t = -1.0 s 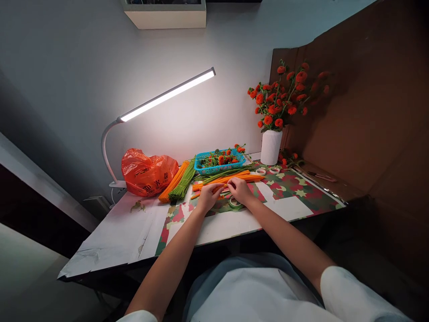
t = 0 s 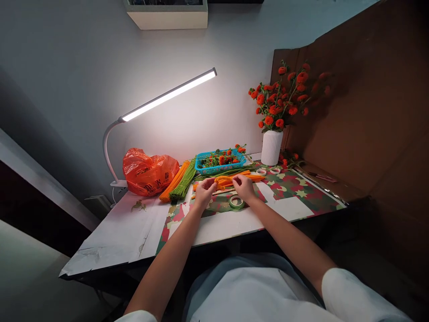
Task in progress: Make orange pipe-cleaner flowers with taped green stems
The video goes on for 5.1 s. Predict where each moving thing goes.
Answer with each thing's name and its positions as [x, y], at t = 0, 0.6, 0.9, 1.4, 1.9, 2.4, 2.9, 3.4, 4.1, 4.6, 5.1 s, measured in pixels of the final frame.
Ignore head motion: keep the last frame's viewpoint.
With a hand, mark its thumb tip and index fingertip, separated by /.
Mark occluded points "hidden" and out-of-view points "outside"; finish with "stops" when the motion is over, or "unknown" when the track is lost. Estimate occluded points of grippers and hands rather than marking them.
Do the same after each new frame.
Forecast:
orange pipe-cleaner flower with green stem: [224, 182] [224, 186] [225, 185] [225, 188] [223, 184] [224, 188] [224, 193] stops
left hand: [219, 183]/[217, 180] [218, 186]/[219, 185] [220, 186]/[221, 184] [224, 188]/[221, 186] [219, 185]/[217, 180] [222, 186]/[223, 183] stops
right hand: [234, 180]/[233, 183] [234, 183]/[231, 186] [234, 182]/[231, 181] [227, 185]/[230, 190] [231, 182]/[229, 182] [230, 184]/[229, 185] [228, 186]/[226, 188] stops

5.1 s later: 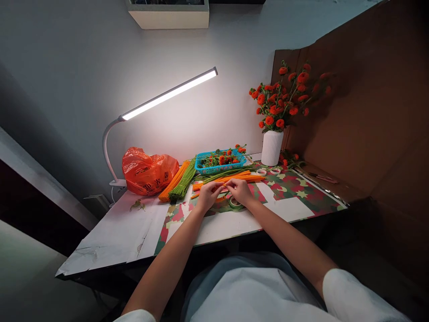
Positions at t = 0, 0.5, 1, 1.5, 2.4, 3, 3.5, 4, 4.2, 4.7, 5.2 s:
orange pipe-cleaner flower with green stem: [223, 192] [225, 180] [226, 183] [220, 188] [221, 188] [216, 185] [215, 184] [214, 184] [216, 185] [218, 201] [219, 198]
left hand: [225, 187]/[225, 184] [219, 183]/[218, 179] [222, 185]/[221, 182] [219, 183]/[221, 181] [220, 183]/[220, 189] [208, 178]/[208, 183] [201, 175]/[203, 181] [199, 175]/[201, 182] [203, 177]/[203, 176] [226, 188]/[224, 196] [225, 190]/[222, 197]
right hand: [227, 185]/[225, 188] [233, 178]/[234, 179] [234, 180]/[233, 180] [223, 187]/[223, 192] [225, 183]/[229, 191] [227, 182]/[233, 189] [227, 182]/[233, 189] [227, 183]/[234, 189] [228, 182]/[235, 189] [224, 185]/[232, 191] [231, 174]/[237, 183]

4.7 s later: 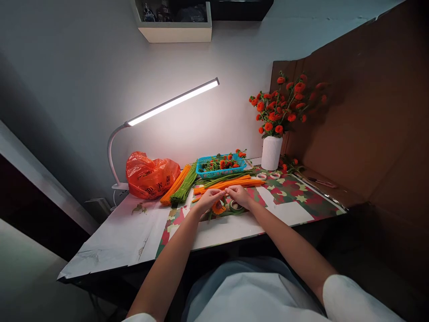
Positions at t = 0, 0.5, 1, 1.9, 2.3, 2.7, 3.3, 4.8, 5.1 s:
orange pipe-cleaner flower with green stem: [219, 205] [220, 202] [220, 201] [221, 201] [218, 194] [213, 188] [217, 186] [220, 190] [221, 188]
left hand: [227, 192]/[225, 200] [226, 194]/[223, 201] [224, 194]/[220, 200] [226, 197]/[223, 204] [220, 188]/[222, 193] [213, 183]/[213, 183] [212, 183]/[213, 184] [221, 188]/[219, 191] [222, 189]/[219, 189]
right hand: [225, 189]/[232, 196] [232, 178]/[238, 187] [235, 176]/[241, 185] [239, 174]/[244, 184] [236, 175]/[237, 181] [220, 194]/[220, 191] [224, 187]/[225, 189] stops

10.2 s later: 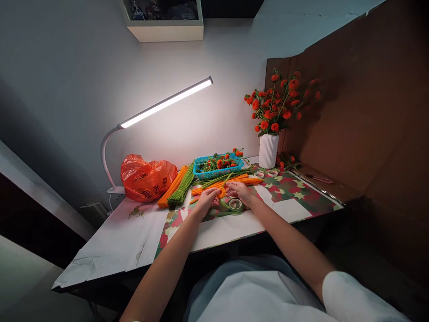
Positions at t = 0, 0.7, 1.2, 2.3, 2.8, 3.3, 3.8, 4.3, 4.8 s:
left hand: [223, 190]/[221, 191] [225, 191]/[226, 197] [227, 190]/[227, 197] [226, 193]/[222, 188] [224, 190]/[222, 184] [227, 192]/[225, 181] [224, 189]/[226, 190] [220, 186]/[221, 188] [223, 191]/[222, 193]
right hand: [224, 184]/[225, 188] [222, 187]/[225, 190] [227, 178]/[229, 183] [233, 174]/[236, 178] [227, 180]/[229, 182] [229, 178]/[230, 180] [223, 186]/[223, 187] [221, 192]/[223, 192] [222, 192]/[221, 192]

